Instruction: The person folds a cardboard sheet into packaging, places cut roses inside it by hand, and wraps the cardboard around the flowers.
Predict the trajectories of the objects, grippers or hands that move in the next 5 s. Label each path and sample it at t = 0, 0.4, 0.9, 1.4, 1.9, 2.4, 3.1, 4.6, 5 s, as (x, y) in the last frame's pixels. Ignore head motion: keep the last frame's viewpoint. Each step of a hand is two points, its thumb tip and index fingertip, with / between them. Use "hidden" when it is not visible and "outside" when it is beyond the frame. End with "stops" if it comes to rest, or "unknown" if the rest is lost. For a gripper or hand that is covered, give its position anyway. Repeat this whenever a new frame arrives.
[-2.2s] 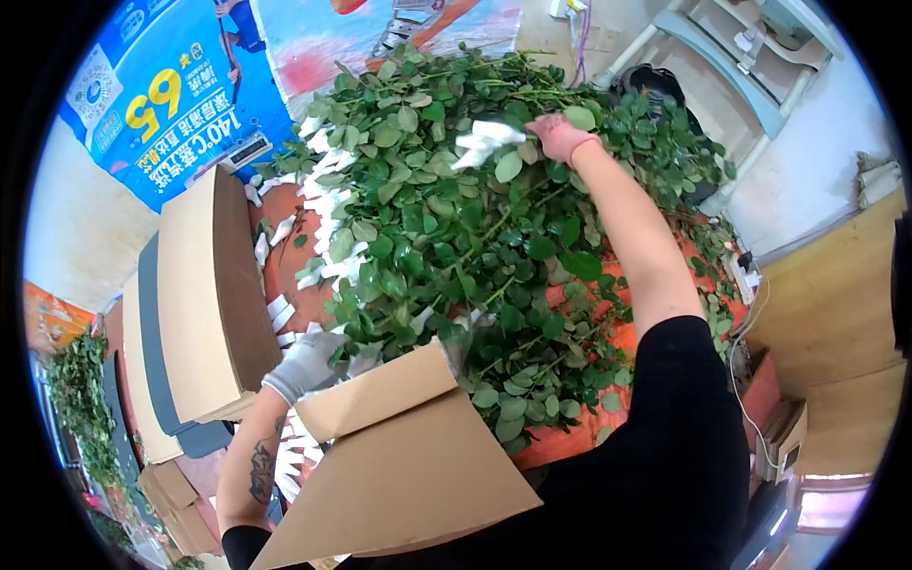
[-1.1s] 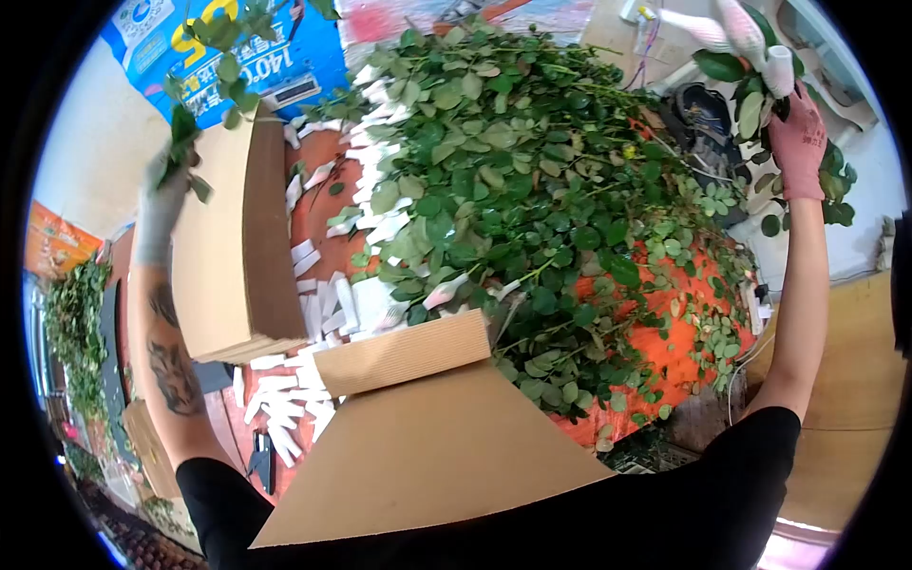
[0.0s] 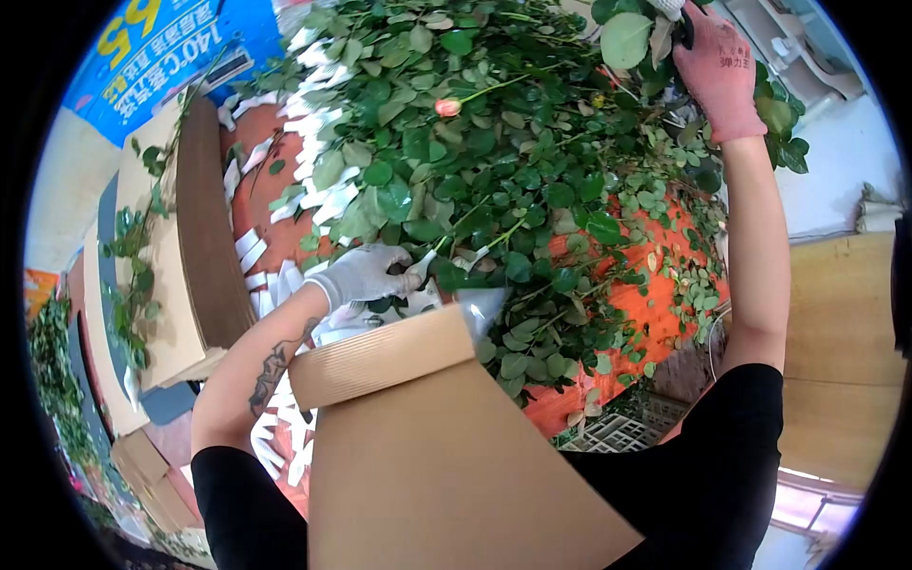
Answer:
large corrugated cardboard sheet: (428, 449) (428, 449) (428, 449) (390, 472) (393, 344) (385, 377) stops
bunch of pink roses: (663, 43) (639, 67) (422, 198) (845, 128) (505, 448) (437, 411) (446, 429) (432, 423) (428, 426)
pink rose stem with white net sleeve: (428, 261) (381, 193) hidden hidden hidden hidden hidden hidden hidden
left hand: (417, 279)/(405, 268) (362, 202)/(373, 197) (313, 169)/(347, 163) (305, 557)/(217, 455) (297, 326)/(279, 304) (360, 465)/(346, 435) (379, 426)/(372, 406) (382, 453)/(374, 428) (378, 446)/(369, 419)
right hand: (686, 39)/(682, 16) (666, 81)/(655, 44) (456, 183)/(428, 137) unknown

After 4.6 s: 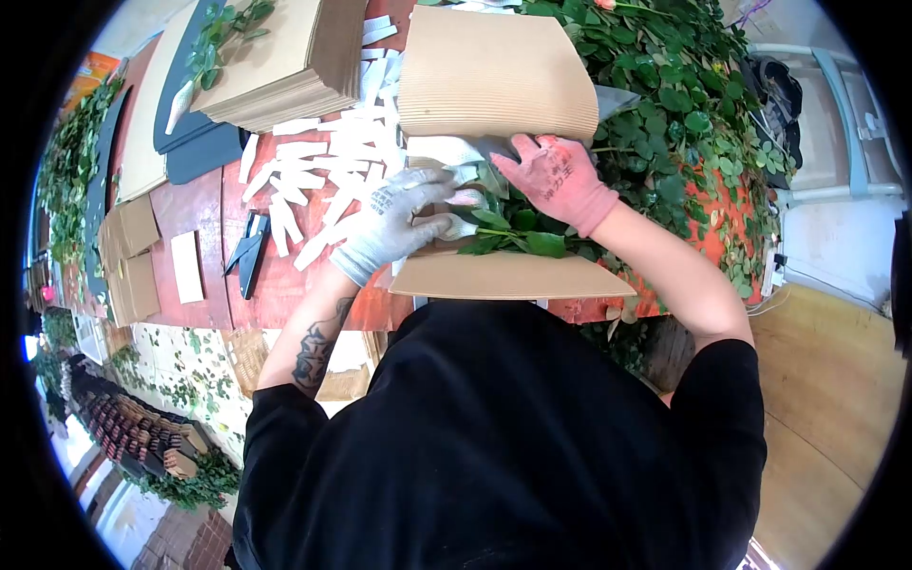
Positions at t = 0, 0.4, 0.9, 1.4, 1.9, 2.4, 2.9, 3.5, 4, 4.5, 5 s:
bunch of pink roses: (513, 211) (507, 214) (500, 188) (511, 190) (487, 198) (489, 202) (496, 194) (495, 204) (493, 208) (498, 211) (498, 214)
white foam net sleeve: (456, 227) (456, 227) (454, 237) (361, 215) hidden hidden hidden hidden hidden hidden hidden
white foam net sleeve: hidden hidden (461, 200) (461, 200) (461, 200) (450, 213) (353, 214) hidden hidden hidden hidden
left hand: (445, 224)/(453, 191) (444, 215)/(453, 177) (428, 243)/(430, 232) (358, 215)/(369, 202) (434, 253)/(452, 245) (431, 216)/(432, 203) (352, 220)/(360, 204) (456, 252)/(458, 232) (451, 243)/(456, 226) (386, 192)/(387, 181) (441, 224)/(461, 211)
right hand: (522, 174)/(505, 159) (512, 178)/(504, 166) (499, 242)/(480, 219) (501, 241)/(480, 220) (490, 216)/(486, 189) (491, 219)/(477, 201) (489, 222)/(467, 197) (487, 203)/(476, 186) (497, 200)/(483, 187) (498, 201)/(483, 185) (497, 187)/(483, 159)

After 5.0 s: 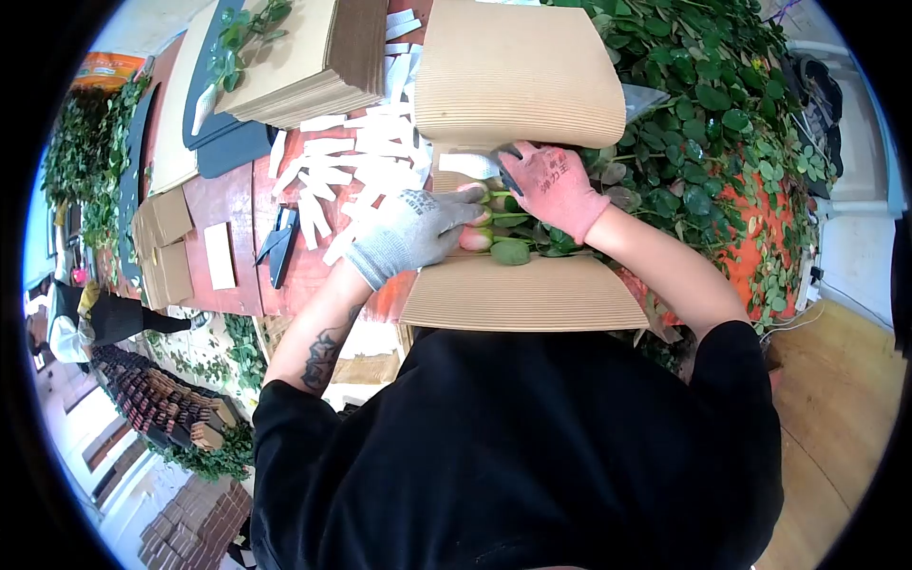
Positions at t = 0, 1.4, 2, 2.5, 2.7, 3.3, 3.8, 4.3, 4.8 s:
bunch of pink roses: (520, 217) (521, 223) (504, 217) (496, 195) (498, 195) (519, 218) (515, 214) (488, 210) (478, 210)
left hand: (459, 227)/(481, 214) (455, 181)/(483, 165) (455, 221)/(474, 202) (449, 232)/(468, 212) (451, 234)/(469, 213) (439, 184)/(443, 164) (438, 180)/(436, 163) (453, 180)/(455, 168) (450, 176)/(447, 175)
right hand: (520, 189)/(506, 159) (520, 198)/(519, 191) (501, 181)/(489, 164) (532, 189)/(517, 163) (539, 187)/(523, 163) (525, 184)/(512, 166) (523, 184)/(509, 164) (525, 184)/(514, 166) (512, 187)/(509, 164)

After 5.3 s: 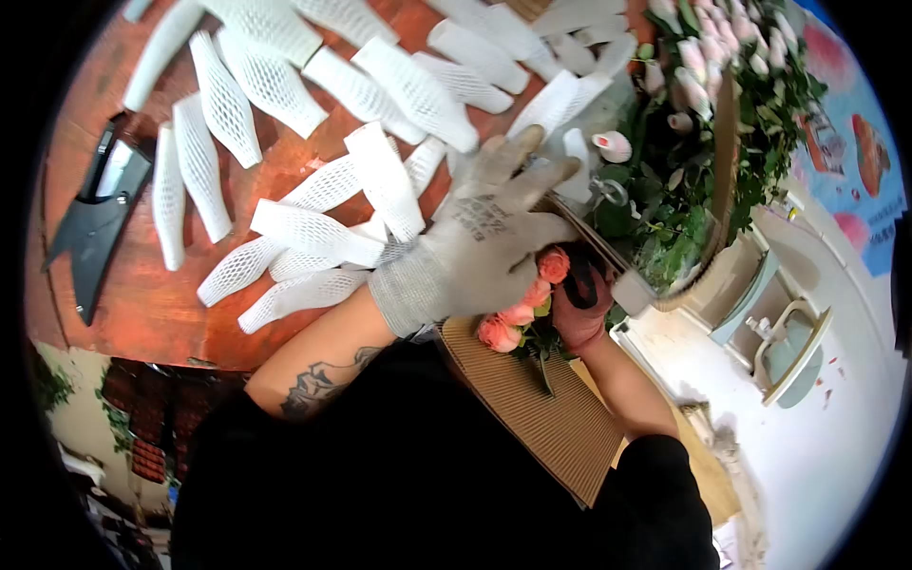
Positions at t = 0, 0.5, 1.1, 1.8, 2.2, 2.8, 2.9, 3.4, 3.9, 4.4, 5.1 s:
bunch of pink roses: (534, 311) (618, 394) (642, 375) (644, 374) (641, 376) (659, 376) (657, 381) (654, 380) (644, 375) (633, 378) (633, 410)
pink rose stem with white net sleeve: hidden hidden hidden hidden hidden hidden hidden hidden (802, 107) (794, 359) (618, 297)
white foam net sleeve: hidden hidden hidden hidden hidden hidden hidden hidden (806, 105) (768, 153) (621, 290)
left hand: (526, 249)/(558, 238) (557, 333)/(571, 299) (551, 325)/(569, 280) (549, 318)/(566, 284) (546, 318)/(569, 282) (562, 328)/(587, 299) (561, 328)/(586, 300) (560, 326)/(584, 294) (553, 324)/(569, 294) (534, 327)/(565, 290) (546, 362)/(591, 308)
right hand: (554, 269)/(562, 245) (562, 298)/(580, 273) (713, 176)/(715, 162) (765, 178)/(771, 167) (779, 198)/(783, 184) (788, 121)/(792, 107) (798, 165)/(810, 153) (809, 188)/(812, 179) (807, 151)/(807, 139) (817, 364)/(823, 371) (615, 314)/(619, 287)

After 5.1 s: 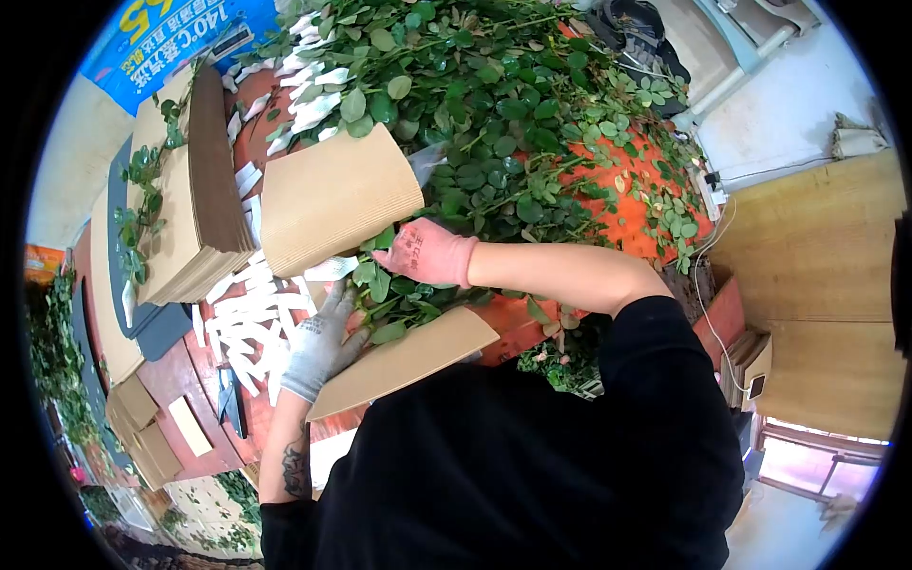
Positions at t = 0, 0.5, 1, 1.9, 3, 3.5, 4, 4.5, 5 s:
large corrugated cardboard sheet: (353, 239) (353, 239) (353, 239) (353, 239) (353, 239) (407, 325) (392, 264) (407, 256) (394, 266)
bunch of pink roses: (406, 302) (364, 321) (378, 305) (378, 305) (378, 305) hidden hidden hidden hidden
pink rose stem with white net sleeve: (349, 266) (341, 270) (342, 267) (338, 268) (325, 274) hidden hidden hidden hidden
small cardboard insert: (190, 426) (190, 426) (190, 426) (190, 426) (190, 426) (190, 426) (190, 426) (163, 422) (347, 320)
white foam net sleeve: (331, 269) (332, 273) (321, 276) (309, 338) hidden hidden hidden hidden hidden
left hand: (363, 334)/(348, 287) (362, 337)/(349, 300) (330, 313)/(324, 286) (301, 330)/(303, 303) (250, 284)/(245, 261) (335, 379)/(325, 336) (196, 396)/(181, 390) (180, 432)/(157, 446) (309, 366)/(355, 330)
right hand: (400, 259)/(377, 251) (383, 255)/(356, 244) (379, 265)/(358, 259) (367, 264)/(348, 258) (416, 142)/(414, 107) (429, 268)/(408, 276) (375, 338)/(328, 327) (388, 335)/(350, 311) (396, 320)/(362, 276)

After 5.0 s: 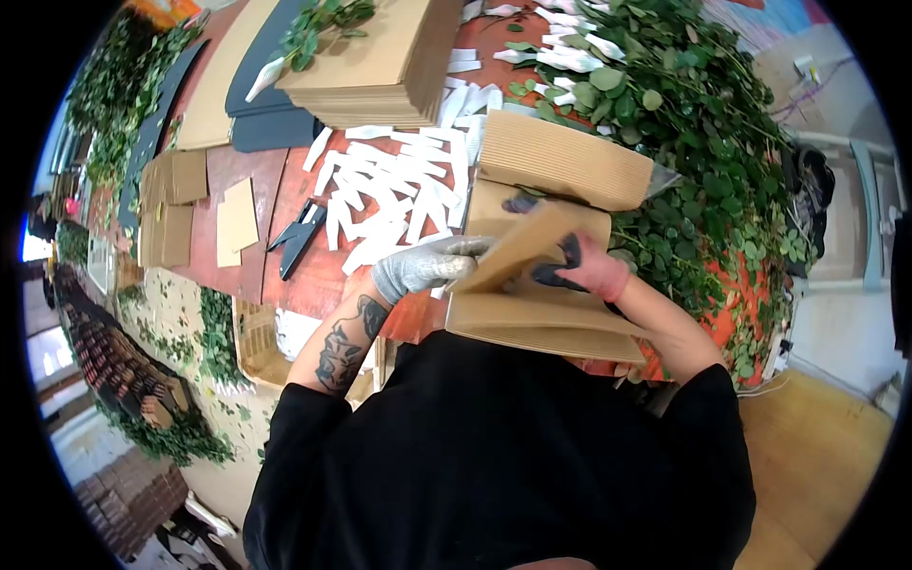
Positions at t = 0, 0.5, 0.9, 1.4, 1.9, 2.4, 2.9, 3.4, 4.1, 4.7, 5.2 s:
large corrugated cardboard sheet: (549, 228) (532, 251) (534, 225) (539, 220) (544, 229) stops
bare peach-pink rose: hidden hidden hidden hidden hidden (685, 67) (685, 67) (671, 77) (877, 346) (773, 475) hidden
pink rose stem with white net sleeve: hidden hidden hidden hidden (634, 38) (688, 12) (696, 34) hidden hidden hidden hidden
small cardboard insert: (516, 249) (563, 261) (553, 250) (521, 238) stops
left hand: (468, 267)/(507, 261) (526, 344)/(537, 298) (514, 326)/(504, 300) (513, 313)/(507, 289) (514, 316)/(511, 274) (604, 52)/(608, 34) (609, 90)/(614, 73) (626, 98)/(646, 75) (628, 145)/(632, 131) (593, 98)/(624, 78) (590, 80)/(607, 62)
right hand: (540, 277)/(537, 219) (585, 241)/(572, 233) (570, 236)/(573, 227) (544, 228)/(550, 230) (654, 84)/(655, 59) (731, 56)/(723, 36) (724, 73)/(719, 55) (696, 91)/(699, 87) (869, 312)/(890, 314) (754, 473)/(771, 475) (736, 216)/(745, 188)

